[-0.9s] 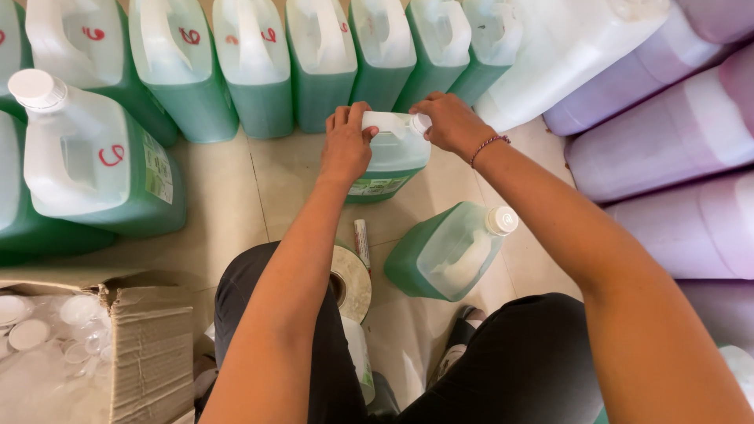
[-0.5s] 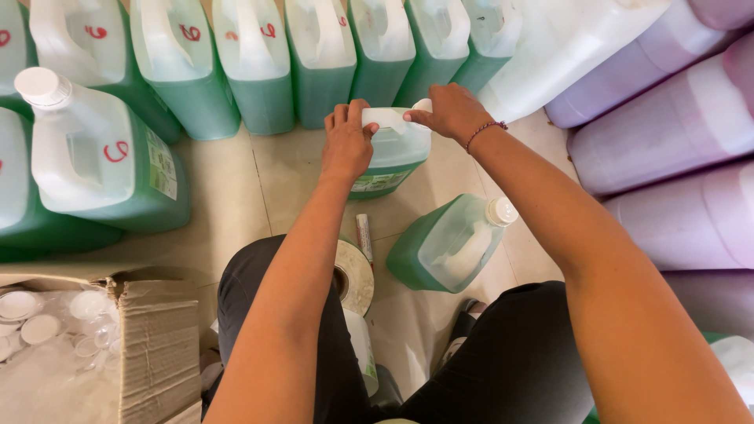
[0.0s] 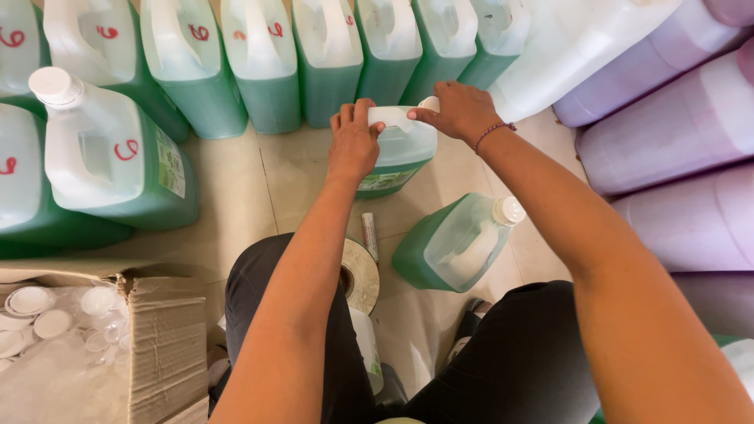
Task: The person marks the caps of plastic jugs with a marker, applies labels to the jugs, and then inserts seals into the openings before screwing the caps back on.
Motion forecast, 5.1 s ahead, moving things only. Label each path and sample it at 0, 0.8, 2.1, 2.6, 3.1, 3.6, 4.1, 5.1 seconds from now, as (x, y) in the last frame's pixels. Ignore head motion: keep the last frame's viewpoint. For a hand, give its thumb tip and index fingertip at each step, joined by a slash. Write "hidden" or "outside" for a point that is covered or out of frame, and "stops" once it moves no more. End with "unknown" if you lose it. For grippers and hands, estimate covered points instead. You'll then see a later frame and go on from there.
left hand: (381, 125)/(375, 108) (378, 124)/(370, 106) (380, 125)/(373, 106) (382, 128)/(374, 110) (397, 148)/(378, 129) stops
right hand: (410, 115)/(438, 96) (418, 108)/(427, 94) (411, 112)/(432, 95) (418, 116)/(440, 99) (421, 104)/(437, 97) (415, 102)/(432, 82) (414, 104)/(439, 93) (420, 99)/(431, 95)

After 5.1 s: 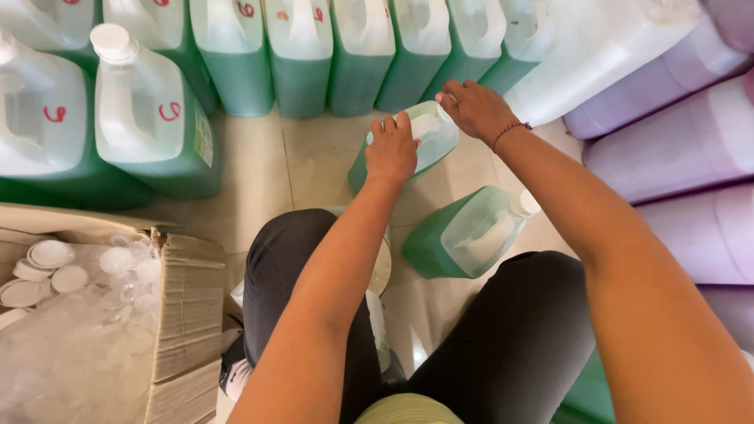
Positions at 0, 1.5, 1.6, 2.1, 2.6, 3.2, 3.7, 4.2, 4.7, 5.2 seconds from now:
labeled plastic jug of green liquid: (409, 147) (406, 149) (409, 150) (411, 148) (408, 144) (409, 143) (405, 153) (407, 145) (404, 131) (406, 140)
white screw cap: (449, 108) hidden hidden (447, 108) hidden hidden (441, 118) (441, 110) (436, 99) (442, 106)
white marker pen: (395, 227) (395, 227) (395, 227) (395, 227) (395, 227) (395, 227) (395, 227) (392, 224) (387, 218) (388, 188)
left hand: (419, 148)/(402, 129) (417, 152)/(401, 136) (419, 153)/(403, 138) (421, 152)/(405, 137) (402, 149)/(400, 135) (399, 149)/(398, 135) (380, 132)/(388, 115) (377, 136)/(392, 100) (376, 124)/(388, 89) (381, 130)/(395, 95)
right hand: (442, 98)/(452, 97) (435, 98)/(454, 97) (438, 98)/(457, 99) (437, 106)/(457, 102) (437, 96)/(454, 94) (435, 91)/(452, 93) (438, 145)/(437, 164) (383, 231)/(376, 225) (379, 233)/(375, 224) (389, 213)/(373, 187)

